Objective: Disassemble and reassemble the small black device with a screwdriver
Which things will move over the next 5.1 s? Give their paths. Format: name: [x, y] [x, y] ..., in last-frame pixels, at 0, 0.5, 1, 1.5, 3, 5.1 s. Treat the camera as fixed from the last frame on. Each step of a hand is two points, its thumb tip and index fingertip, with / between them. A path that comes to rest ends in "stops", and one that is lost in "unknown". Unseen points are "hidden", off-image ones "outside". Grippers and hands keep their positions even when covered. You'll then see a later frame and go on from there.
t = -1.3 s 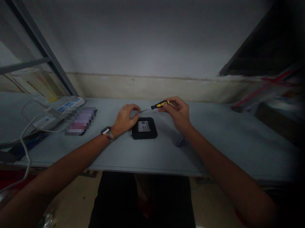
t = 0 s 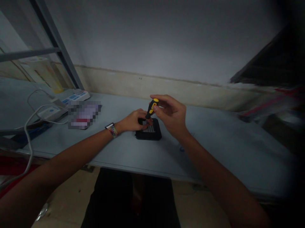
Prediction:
black and yellow screwdriver: [151, 111] [151, 111] [150, 112] [149, 112] [145, 118] [147, 120]
right hand: [152, 106]/[150, 98] [152, 106]/[150, 99] [150, 109]/[149, 100] [149, 109]/[148, 102] [149, 111]/[144, 106] [146, 118]/[151, 113]

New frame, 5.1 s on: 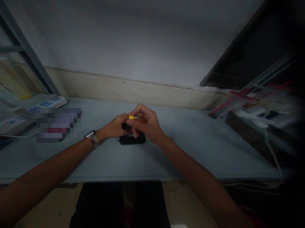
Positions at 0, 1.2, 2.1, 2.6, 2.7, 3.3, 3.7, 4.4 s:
black and yellow screwdriver: [128, 125] [129, 126] [128, 124] [127, 125] [128, 124] [166, 110] [176, 139] [172, 122]
small purple-handled screwdriver: [171, 137] [171, 137] [171, 137] [171, 137] [171, 137] [171, 137] [169, 144] [167, 121]
right hand: [126, 124]/[132, 118] [122, 125]/[128, 116] [123, 118]/[124, 115] [122, 120]/[125, 114] [120, 125]/[128, 115] [161, 100]/[160, 96] [173, 143]/[165, 138] [167, 123]/[168, 124]

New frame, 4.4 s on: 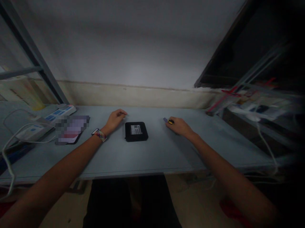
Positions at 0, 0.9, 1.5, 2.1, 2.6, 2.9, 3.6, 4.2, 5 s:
black and yellow screwdriver: [171, 122] [160, 121] [152, 119] [152, 122] [151, 121] [151, 121] [152, 120] [151, 120] [153, 114]
small black device with label: [136, 131] [136, 131] [136, 131] [136, 131] [136, 131] [136, 131] [141, 135] stops
left hand: [125, 116]/[126, 115] [126, 117]/[127, 117] [122, 112]/[118, 119] [125, 112]/[117, 117] [127, 115]/[122, 122] [129, 120]/[125, 124] [135, 128]/[133, 130] stops
right hand: [167, 123]/[169, 125] [163, 108]/[165, 109] [142, 110]/[146, 112] [144, 108]/[147, 112] [143, 108]/[146, 112] [143, 108]/[146, 112] [145, 108]/[147, 112] [143, 109]/[145, 112] [150, 101]/[147, 106]

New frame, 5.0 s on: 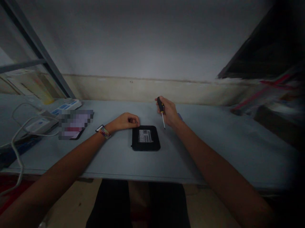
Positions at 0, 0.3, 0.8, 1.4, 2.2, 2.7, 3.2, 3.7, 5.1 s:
black and yellow screwdriver: [162, 110] [152, 109] [148, 110] [144, 113] [144, 120] stops
left hand: [139, 126]/[138, 127] [139, 126]/[138, 127] [140, 126]/[138, 127] [139, 127]/[138, 128] [142, 132]/[144, 131] stops
right hand: [159, 95]/[156, 101] [156, 94]/[155, 98] [149, 99]/[150, 99] [143, 109]/[145, 104] [142, 113]/[146, 112] [143, 114]/[145, 111] [144, 114]/[143, 112] [141, 115]/[147, 112] [137, 114]/[145, 108]

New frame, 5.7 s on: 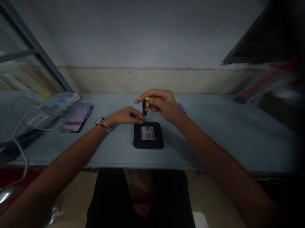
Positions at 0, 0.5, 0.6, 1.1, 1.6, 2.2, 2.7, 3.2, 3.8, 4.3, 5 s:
right hand: [145, 99]/[141, 101] [137, 106]/[146, 96] [138, 105]/[148, 97] [147, 99]/[140, 102] [140, 104]/[144, 98] [138, 108]/[146, 97] [147, 101]/[138, 98] [140, 104]/[145, 99] [139, 108]/[144, 98] [144, 101]/[138, 97] [149, 96]/[142, 92]

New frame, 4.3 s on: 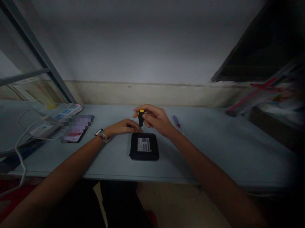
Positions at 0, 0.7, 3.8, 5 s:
black and yellow screwdriver: [141, 120] [143, 118] hidden [176, 149]
left hand: [138, 132]/[141, 133] [137, 133]/[141, 132] [120, 116]/[119, 115] [151, 162]/[160, 147]

